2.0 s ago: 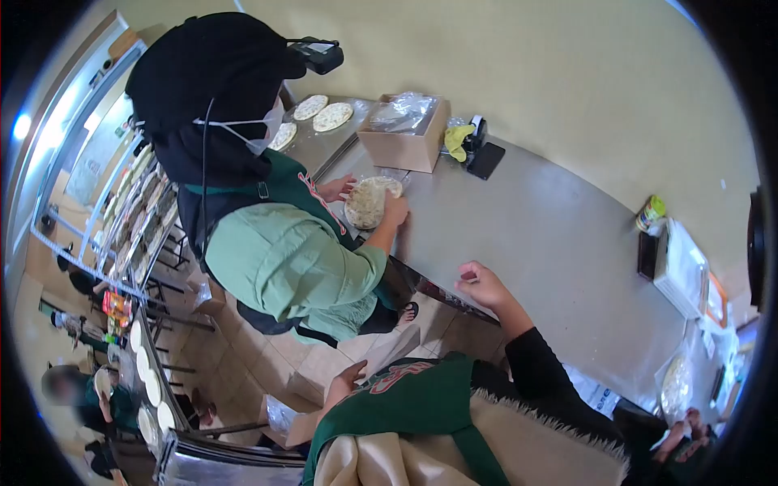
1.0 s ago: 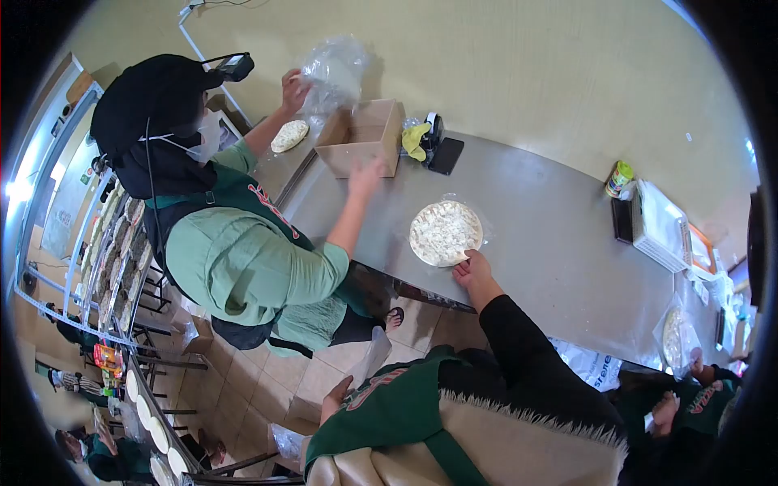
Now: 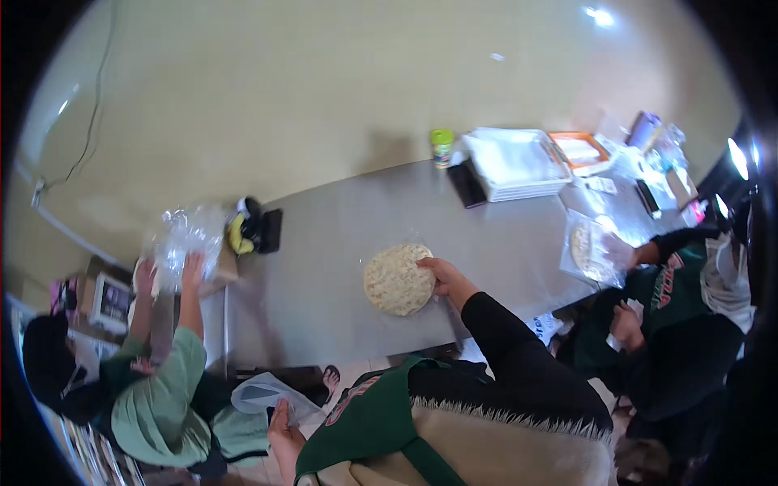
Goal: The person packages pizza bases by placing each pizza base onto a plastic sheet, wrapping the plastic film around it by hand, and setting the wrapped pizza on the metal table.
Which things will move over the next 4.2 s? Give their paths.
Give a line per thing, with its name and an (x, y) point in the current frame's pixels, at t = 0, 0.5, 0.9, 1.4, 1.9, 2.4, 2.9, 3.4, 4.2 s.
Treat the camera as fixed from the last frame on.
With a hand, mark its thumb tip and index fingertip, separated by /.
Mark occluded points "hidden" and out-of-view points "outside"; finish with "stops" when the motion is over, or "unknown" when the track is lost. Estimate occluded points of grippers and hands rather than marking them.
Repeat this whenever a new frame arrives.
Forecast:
film-wrapped cheese pizza: (399, 279) (501, 248) (499, 244) (469, 240) (451, 250) (451, 235) (441, 217) (439, 226) (473, 237)
clear plastic bag: (270, 396) (366, 219) (392, 198) (394, 200) (409, 213) (394, 221) (403, 229) (416, 239) (460, 252)
left hand: (290, 428)/(284, 401) (349, 287)/(361, 256) (363, 242)/(367, 206) (378, 227)/(369, 195) (395, 244)/(402, 215) (408, 263)/(413, 241) (430, 267)/(426, 267) (448, 273)/(442, 278) (467, 297)/(462, 300)
right hand: (419, 262)/(412, 264) (513, 240)/(491, 242) (502, 234)/(482, 238) (483, 228)/(462, 236) (476, 228)/(452, 233) (471, 224)/(446, 224) (468, 210)/(437, 206) (458, 225)/(439, 220) (485, 259)/(470, 257)

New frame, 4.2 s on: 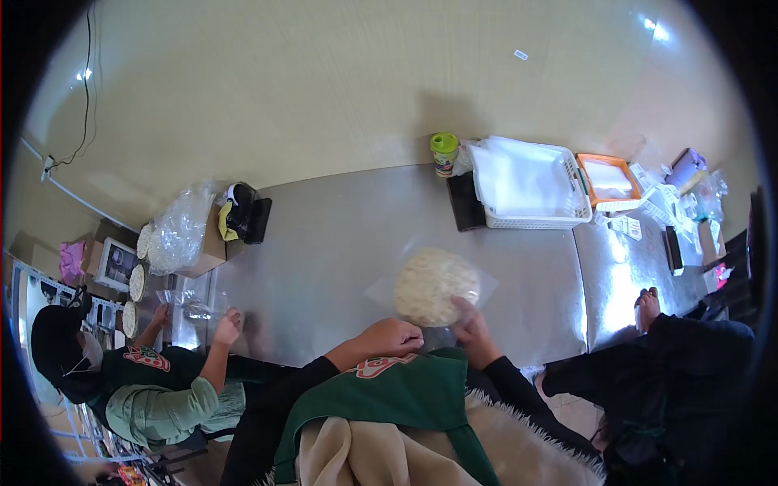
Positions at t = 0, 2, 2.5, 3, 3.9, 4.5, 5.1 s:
clear plastic bag: hidden hidden hidden hidden (283, 467) (291, 427) (297, 403)

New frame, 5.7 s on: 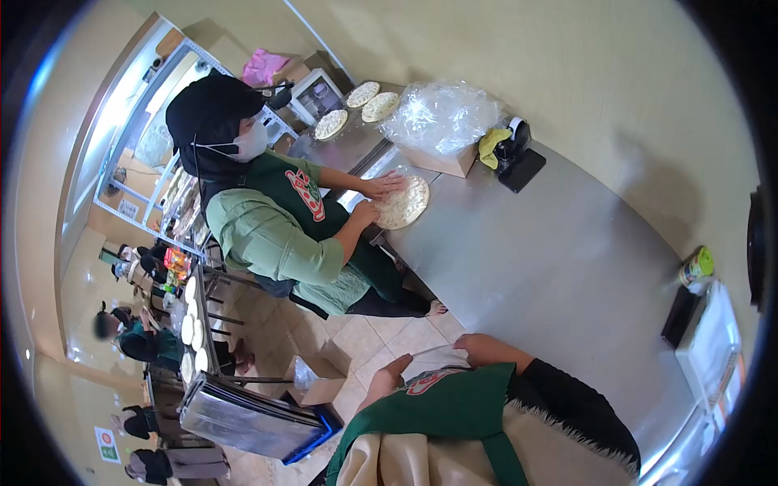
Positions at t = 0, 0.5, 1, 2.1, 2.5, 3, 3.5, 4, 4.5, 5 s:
film-wrapped cheese pizza: (400, 200) (400, 200) (400, 200) (500, 280) (500, 275) (544, 304) (629, 359) (623, 350) (589, 354) (601, 339)
clear plastic bag: (434, 361) (441, 359) (426, 375) (410, 344) (401, 325) (425, 328) (417, 330) (608, 251) (635, 279) (625, 282)
left hand: (416, 382)/(410, 359) (413, 382)/(419, 366) (405, 397)/(402, 383) (386, 361)/(386, 353) (374, 344)/(379, 333) (390, 199)/(391, 188) (362, 334)/(383, 301) (562, 254)/(585, 228) (605, 290)/(630, 276) (594, 317)/(613, 314)
right hand: (469, 359)/(455, 349) (475, 348)/(472, 346) (454, 357)/(442, 352) (508, 312)/(505, 311) (504, 286)/(505, 282) (557, 313)/(555, 307) (655, 369)/(647, 347) (657, 358)/(651, 337) (645, 366)/(640, 346) (642, 353)/(638, 332)

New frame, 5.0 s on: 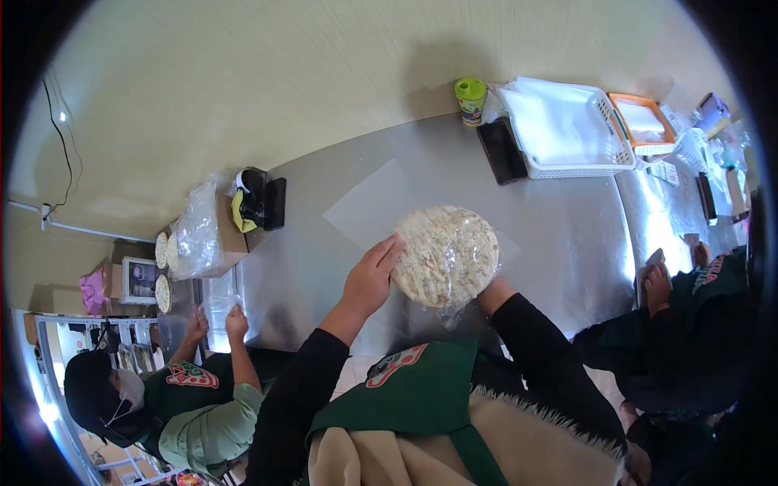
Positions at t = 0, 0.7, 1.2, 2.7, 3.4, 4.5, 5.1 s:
film-wrapped cheese pizza: (444, 255) (436, 240) (434, 246) (422, 262) (407, 258) (404, 264) (393, 266)
clear plastic bag: (383, 213) (392, 228) (399, 235) (405, 248) (392, 250) (393, 263) (378, 267)
left hand: (388, 266)/(400, 246) (409, 285)/(402, 284) (417, 297)/(412, 298) (412, 312)/(408, 313) (408, 319)/(406, 317) (400, 329)/(397, 325) (409, 327)/(406, 324)
right hand: (485, 228)/(459, 220) (466, 220)/(444, 211) (484, 220)/(444, 211) (462, 281)/(463, 263) (400, 291)/(396, 261) (452, 266)/(461, 267) (431, 259)/(432, 260)

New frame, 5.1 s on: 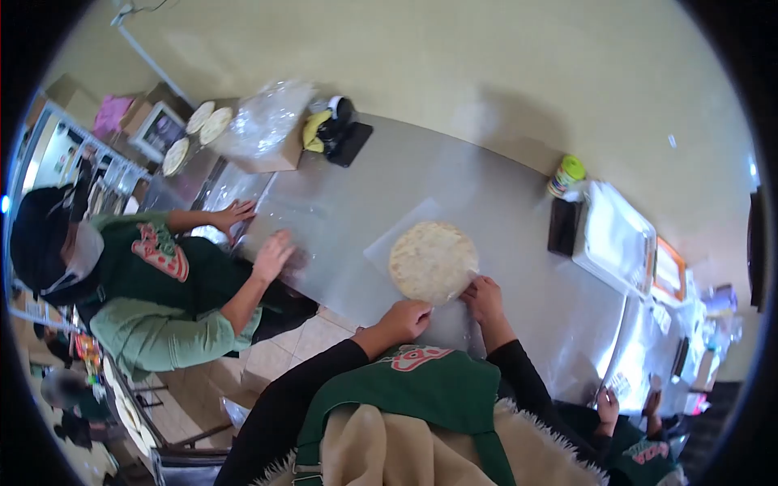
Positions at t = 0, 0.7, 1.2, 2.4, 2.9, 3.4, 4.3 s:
film-wrapped cheese pizza: (433, 261) (424, 260) (479, 293) (614, 382) (614, 382) (614, 382) hidden
clear plastic bag: (423, 255) (426, 256) (482, 294) (613, 384) (613, 384) (613, 384) hidden
left hand: (429, 321)/(426, 317) (430, 325)/(423, 323) (451, 342)/(448, 338) (477, 357)/(474, 354) (435, 334)/(445, 327) (424, 353)/(430, 348) (399, 366)/(394, 341)
right hand: (474, 275)/(471, 276) (446, 274)/(439, 267) (502, 312)/(495, 302) (580, 428)/(587, 434) (425, 375)/(431, 365) (463, 413)/(465, 412) (475, 361)/(482, 355)

